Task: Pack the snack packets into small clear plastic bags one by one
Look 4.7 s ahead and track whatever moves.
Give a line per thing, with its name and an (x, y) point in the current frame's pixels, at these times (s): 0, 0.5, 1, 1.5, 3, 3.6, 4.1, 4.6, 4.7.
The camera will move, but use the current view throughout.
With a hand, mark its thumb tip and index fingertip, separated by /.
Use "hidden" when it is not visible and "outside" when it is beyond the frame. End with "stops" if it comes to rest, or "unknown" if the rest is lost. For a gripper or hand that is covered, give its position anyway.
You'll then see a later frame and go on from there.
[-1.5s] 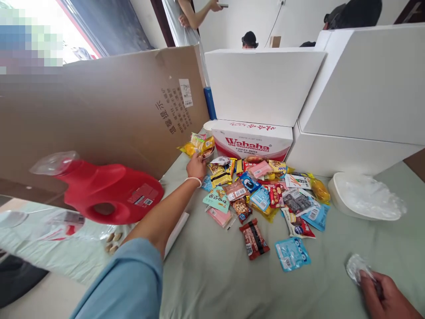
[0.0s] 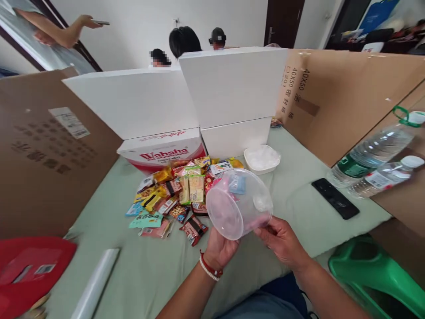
clear round plastic tub: (239, 204) (299, 149) (277, 130) stops
crumpled clear plastic bag: (262, 203) (262, 203) (262, 203) (223, 240) (214, 251) (221, 253) (215, 256) (212, 256) (212, 255)
right hand: (259, 228)/(250, 219) (301, 157)/(295, 154) unknown

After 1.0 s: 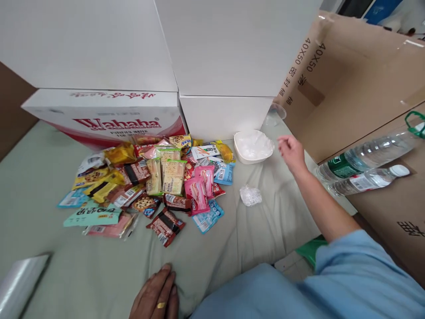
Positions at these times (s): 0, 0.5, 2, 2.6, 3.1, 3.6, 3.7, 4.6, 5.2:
crumpled clear plastic bag: (250, 196) (204, 240) (192, 255) (200, 258) (193, 259) (189, 260) (189, 259) (188, 264) (182, 288)

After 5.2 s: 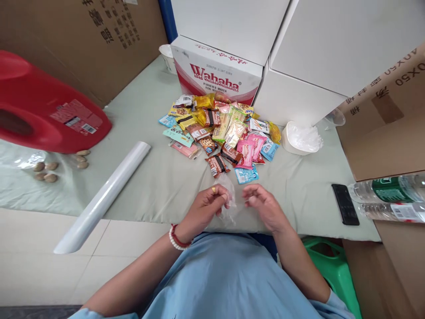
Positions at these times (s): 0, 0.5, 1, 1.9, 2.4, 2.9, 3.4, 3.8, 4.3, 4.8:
crumpled clear plastic bag: (229, 200) (225, 199) (222, 195) (240, 196) (241, 195) (233, 193) (222, 207) (244, 191) (238, 195) (248, 195)
left hand: (230, 195)/(227, 202) (224, 195)/(222, 203) (217, 194)/(215, 201) (225, 214)/(229, 203) (218, 202)/(218, 204) (207, 201)/(198, 194) (213, 200)/(210, 202) (239, 211)/(233, 206) (207, 186)/(202, 190) (214, 204)/(218, 198)
right hand: (249, 196)/(246, 194) (239, 195)/(238, 196) (242, 193)/(242, 193) (267, 181)/(268, 185) (280, 187)/(278, 187) (236, 203)/(234, 206) (232, 205)/(236, 208) (243, 197)/(247, 200) (274, 192)/(276, 195) (275, 202)/(275, 204)

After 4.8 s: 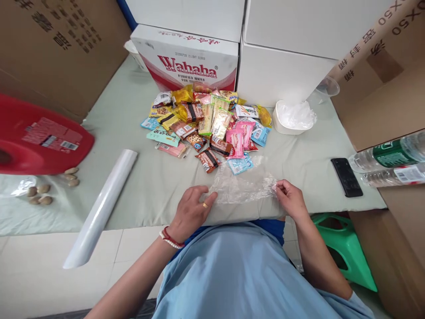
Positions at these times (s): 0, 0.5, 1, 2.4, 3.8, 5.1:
crumpled clear plastic bag: (244, 184) (236, 184) (241, 191) (256, 188) (244, 194) (223, 193)
left hand: (211, 199)/(214, 192) (213, 193)/(216, 185) (203, 175)/(199, 175) (256, 218)/(251, 213) (214, 195)/(209, 200) (183, 176)/(177, 172)
right hand: (273, 187)/(274, 189) (247, 187)/(241, 174) unknown

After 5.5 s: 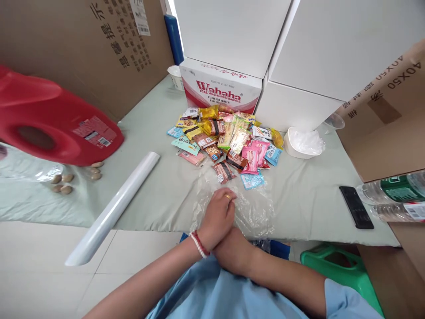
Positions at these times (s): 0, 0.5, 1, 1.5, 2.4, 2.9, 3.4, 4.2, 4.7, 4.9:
crumpled clear plastic bag: (242, 202) (241, 210) (240, 210) (240, 206) (227, 211) (222, 209) (221, 209) (224, 207) (222, 207) (222, 203)
pink snack packets: (255, 155) (255, 155) (254, 152) (255, 150) (234, 205) (235, 208) (237, 208) (253, 200) (225, 206) (222, 206)
left hand: (233, 203)/(240, 203) (225, 203)/(229, 191) (220, 206)/(222, 189) (219, 206)/(220, 191) (214, 204)/(220, 187) (209, 205)/(215, 191) (210, 205)/(215, 190) (211, 204)/(217, 190) (204, 202)/(207, 183) (203, 202)/(206, 183)
right hand: (211, 245)/(206, 242) (257, 209)/(255, 196) (249, 165)/(253, 171) (253, 155)/(259, 162) (238, 218)/(239, 206) (236, 215)/(235, 192) (240, 219)/(238, 195) (252, 211)/(250, 189) (227, 219)/(223, 192) (230, 217)/(226, 193)

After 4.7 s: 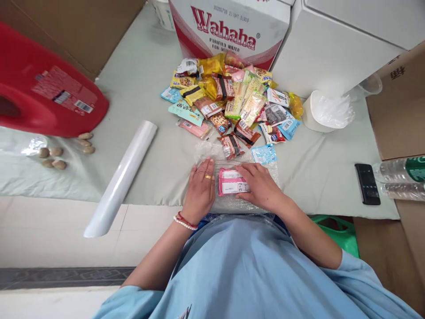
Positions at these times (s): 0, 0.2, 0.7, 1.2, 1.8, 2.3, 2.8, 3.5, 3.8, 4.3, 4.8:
crumpled clear plastic bag: (232, 184) (232, 180) (237, 183) (233, 183) (234, 187) (231, 182) (224, 173) (226, 181) (229, 183) (237, 179) (247, 191)
left hand: (213, 179)/(215, 159) (212, 179)/(214, 159) (203, 181)/(214, 170) (175, 209)/(203, 198) (192, 193)/(195, 197) (180, 188)/(186, 182) (230, 189)/(235, 182) (193, 173)/(182, 161) (216, 171)/(200, 152) (232, 185)/(236, 186) (243, 203)/(245, 187)
right hand: (237, 194)/(232, 168) (240, 193)/(235, 170) (258, 200)/(252, 183) (261, 214)/(254, 209) (267, 202)/(264, 204) (266, 171)/(265, 167) (240, 155)/(240, 156) (242, 195)/(223, 190) (242, 198)/(223, 191) (239, 203)/(231, 200) (260, 191)/(262, 189)

